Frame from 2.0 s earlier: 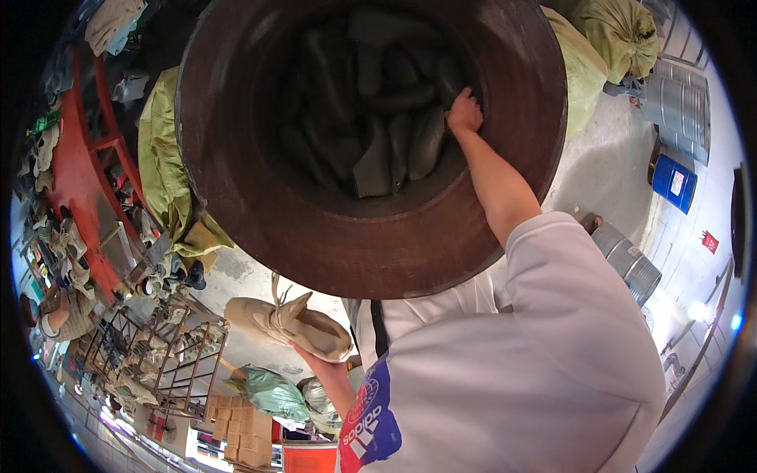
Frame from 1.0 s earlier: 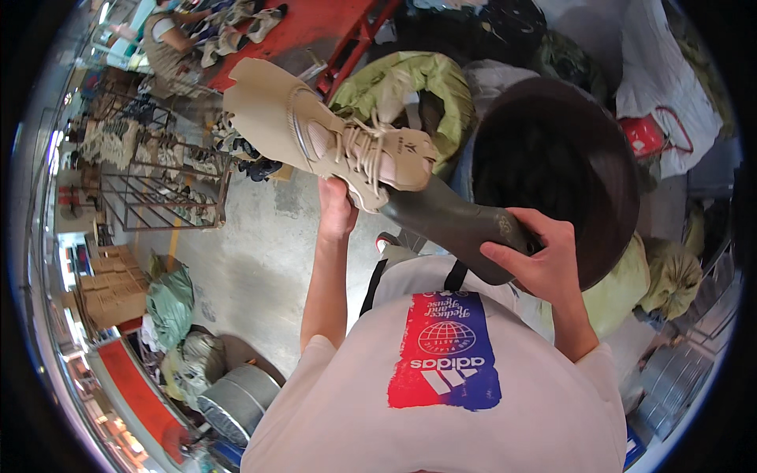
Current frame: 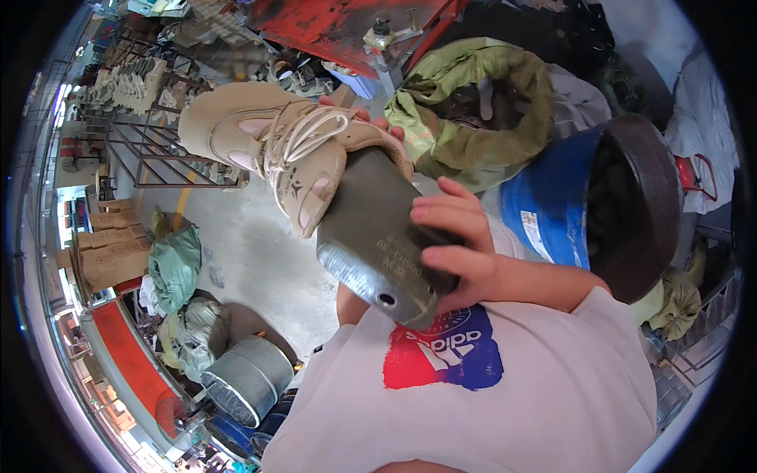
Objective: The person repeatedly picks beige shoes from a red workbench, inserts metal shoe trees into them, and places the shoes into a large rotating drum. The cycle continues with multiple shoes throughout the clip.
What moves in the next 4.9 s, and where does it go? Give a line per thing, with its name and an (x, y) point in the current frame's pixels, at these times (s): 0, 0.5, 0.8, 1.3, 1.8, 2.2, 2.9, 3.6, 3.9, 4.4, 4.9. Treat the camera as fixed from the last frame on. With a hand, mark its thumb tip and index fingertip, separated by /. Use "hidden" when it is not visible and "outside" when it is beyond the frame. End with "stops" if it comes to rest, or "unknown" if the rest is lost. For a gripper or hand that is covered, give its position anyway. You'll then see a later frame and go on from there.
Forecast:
beige lace-up shoe: (282, 144) (276, 38) (310, 34) (327, 7) (338, 2) outside outside outside (348, 10) (350, 23) outside
dark green shoe last: (381, 236) (324, 36) (356, 38) (364, 32) (380, 16) (372, 1) hidden hidden hidden hidden hidden
metal shoehorn with handle: (406, 33) (406, 33) (406, 33) (406, 33) (395, 35) (410, 49) (393, 29) hidden hidden hidden (419, 51)
left hand: (302, 146)/(325, 102) (263, 80)/(300, 49) (304, 36)/(320, 45) (317, 4)/(317, 4) outside (350, 3)/outside outside (407, 34)/(409, 26) (430, 40)/(420, 34) (411, 48)/(409, 46) (404, 13)/(407, 8)
right hand: (398, 287)/(426, 251) (327, 79)/(338, 32) (367, 31)/(368, 41) (385, 21)/(370, 32) (402, 14)/(409, 12) (439, 48)/(447, 48) (409, 23)/(432, 26) (407, 95)/(411, 91) (402, 93)/(409, 88) (432, 121)/(441, 119) (430, 60)/(432, 59)

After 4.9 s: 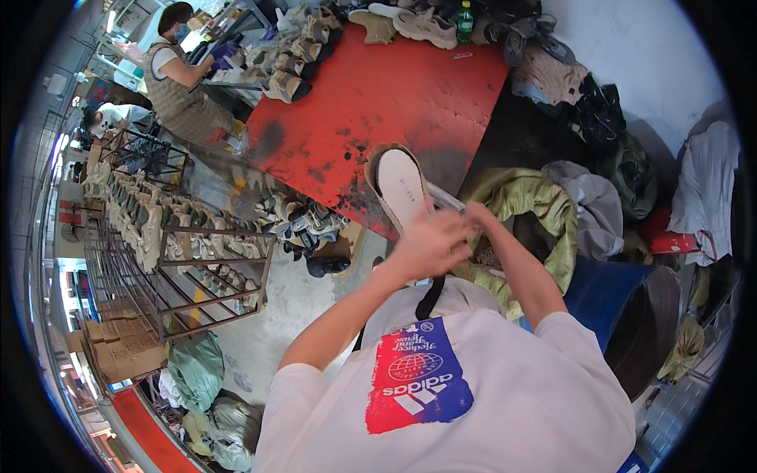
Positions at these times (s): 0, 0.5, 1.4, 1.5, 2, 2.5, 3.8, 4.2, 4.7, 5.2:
beige lace-up shoe: (402, 193) (419, 206) (360, 180) (350, 194) (330, 126) (330, 126) hidden hidden hidden hidden
dark green shoe last: hidden hidden (376, 196) (350, 192) (316, 135) hidden hidden hidden hidden hidden
metal shoehorn with handle: (446, 197) (439, 189) (423, 171) stops
beige lace-up shoe: hidden hidden hidden hidden hidden hidden (526, 385) (579, 378) (575, 373) (473, 429)
left hand: (464, 249)/(466, 235) (380, 174)/(387, 160) (336, 185)/(364, 177) (329, 187)/(361, 185) (323, 212)/(342, 219) (303, 368)/(302, 375) (527, 385)/(529, 376) (576, 386)/(571, 371) (579, 379)/(571, 368) (467, 431)/(476, 424)
right hand: (463, 223)/(462, 215) (436, 161)/(432, 154) (480, 199)/(475, 176) (492, 258)/(492, 249) (487, 291)/(483, 296) (500, 244)/(515, 238) (523, 405)/(534, 384) (581, 401)/(582, 396) (632, 343)/(629, 333) (575, 361)/(571, 353)

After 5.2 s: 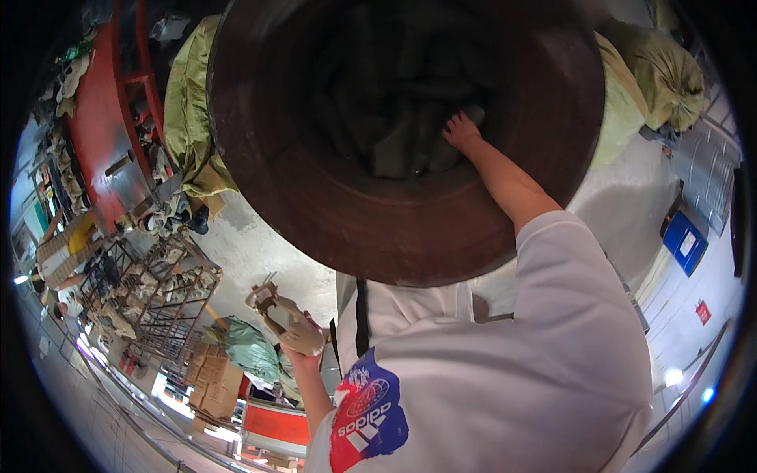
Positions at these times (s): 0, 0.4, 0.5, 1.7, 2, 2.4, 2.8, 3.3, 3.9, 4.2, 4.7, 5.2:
metal shoehorn with handle: (118, 164) (118, 164) (118, 164) (118, 164) (118, 164) (118, 164) (118, 164) (118, 167) (133, 158) (132, 217) (171, 211) (179, 178)
beige lace-up shoe: (287, 319) (302, 326) (293, 319) (182, 342) (158, 309) (131, 264) (105, 257) (100, 247) (96, 249) (97, 244) (93, 260) (99, 241)
dark green shoe last: (455, 137) (457, 143) (449, 151) (174, 389) (142, 335) (121, 265) (113, 251) (94, 261) (86, 274) hidden hidden hidden
left hand: (276, 325)/(288, 311) (294, 333)/(309, 319) (286, 328)/(298, 311) (193, 363)/(182, 326) (159, 329)/(157, 302) (124, 275)/(130, 263) (97, 272)/(96, 261) (94, 256)/(95, 243) (97, 251)/(90, 246) (86, 251)/(84, 242) (100, 259)/(96, 244) (116, 237)/(109, 218)
right hand: (456, 140)/(445, 131) (460, 149)/(446, 140) (471, 158)/(442, 141) (187, 368)/(181, 349) (144, 313)/(147, 299) (124, 247)/(132, 239) (117, 232)/(124, 233) (110, 181)/(111, 172) (129, 175)/(130, 170) (117, 241)/(118, 239) (163, 231)/(153, 215) (174, 207)/(179, 193)

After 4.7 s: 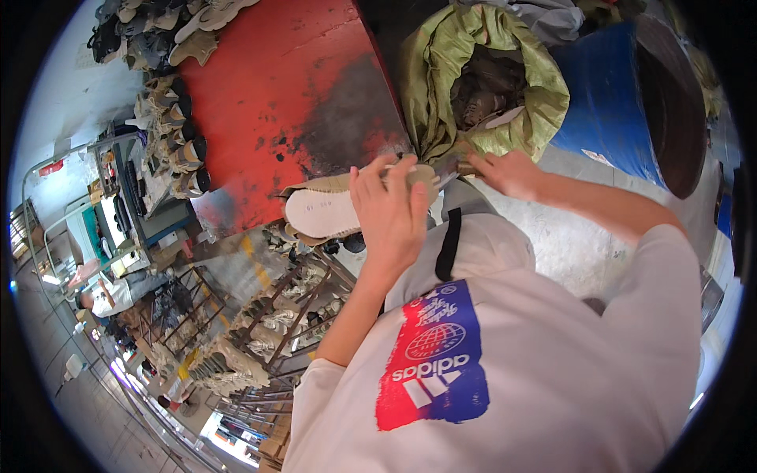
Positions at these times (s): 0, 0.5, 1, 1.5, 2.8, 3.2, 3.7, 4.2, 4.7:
metal shoehorn with handle: (447, 175) (435, 146) (425, 123) (417, 106) (354, 107) stops
beige lace-up shoe: (352, 203) (346, 183) (348, 184) (356, 179) (381, 122) (366, 126) (316, 192) (227, 159) (227, 159)
left hand: (420, 187)/(408, 161) (463, 156)/(439, 130) (478, 167)/(450, 152) (477, 171)/(462, 162) (359, 142)/(354, 136) (361, 139)/(346, 130) (298, 190)/(318, 174) (273, 226)/(281, 213) (409, 334)/(413, 336)
right hand: (484, 181)/(472, 158) (445, 173)/(445, 159) (467, 174)/(472, 164) (456, 117)/(459, 109) (392, 90)/(391, 88) (379, 96)/(369, 90) (468, 149)/(463, 146) (495, 171)/(493, 178) (490, 122)/(488, 120)

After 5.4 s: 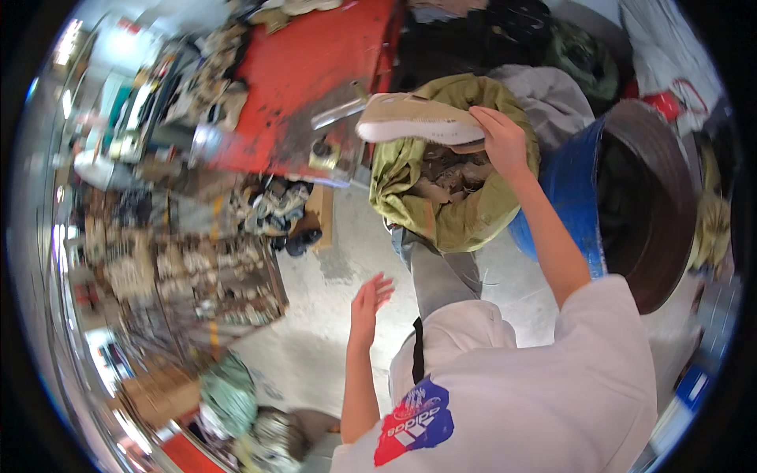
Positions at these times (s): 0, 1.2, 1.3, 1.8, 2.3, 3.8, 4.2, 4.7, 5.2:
beige lace-up shoe: (422, 121) (624, 302) (618, 301) (635, 287) (537, 289) (490, 348) (498, 315) (408, 295) (339, 326)
dark green shoe last: hidden hidden hidden hidden hidden (597, 249) (626, 191) (567, 334) (456, 362)
left hand: (367, 284)/(380, 275) (602, 302)/(608, 292) (605, 302)/(599, 289) (621, 333)/(595, 288) (548, 305)/(522, 293) (496, 355)/(480, 352) (500, 335)/(493, 315) (409, 329)/(412, 281) (345, 357)/(364, 311)
right hand: (485, 129)/(476, 113) (648, 315)/(647, 297) (638, 310)/(640, 288) (658, 264)/(659, 256) (620, 243)/(604, 243) (587, 255)/(600, 246) (623, 222)/(619, 203) (586, 370)/(557, 321) (432, 369)/(418, 323)

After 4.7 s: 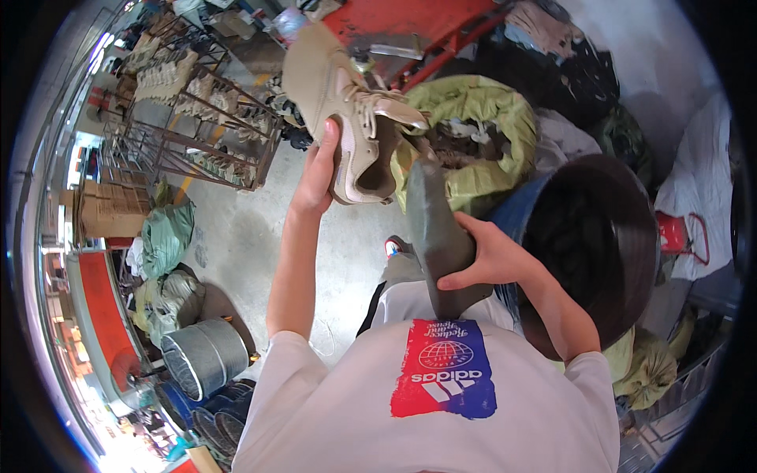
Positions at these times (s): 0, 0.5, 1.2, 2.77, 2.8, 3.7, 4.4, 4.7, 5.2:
beige lace-up shoe: (345, 115) (292, 147) (257, 67) (324, 30) (325, 30) (323, 23) (330, 31) (337, 36) (343, 50)
dark green shoe last: (442, 236) (345, 194) (245, 87) (357, 40) (358, 41) (345, 31) hidden hidden hidden
left hand: (331, 122)/(355, 122) (280, 164)/(314, 155) (260, 67)/(280, 49) (334, 21)/(331, 27) (334, 21)/(331, 28) (331, 17)/(334, 14) (374, 48)/(375, 45) (389, 54)/(384, 53) (393, 69)/(386, 70)
right hand: (444, 283)/(441, 226) (326, 174)/(341, 157) (236, 108)/(243, 90) (390, 71)/(401, 74) (395, 61)/(404, 59) (420, 48)/(434, 50) (385, 109)/(391, 98) (383, 114)/(392, 109) (389, 142)/(400, 139)

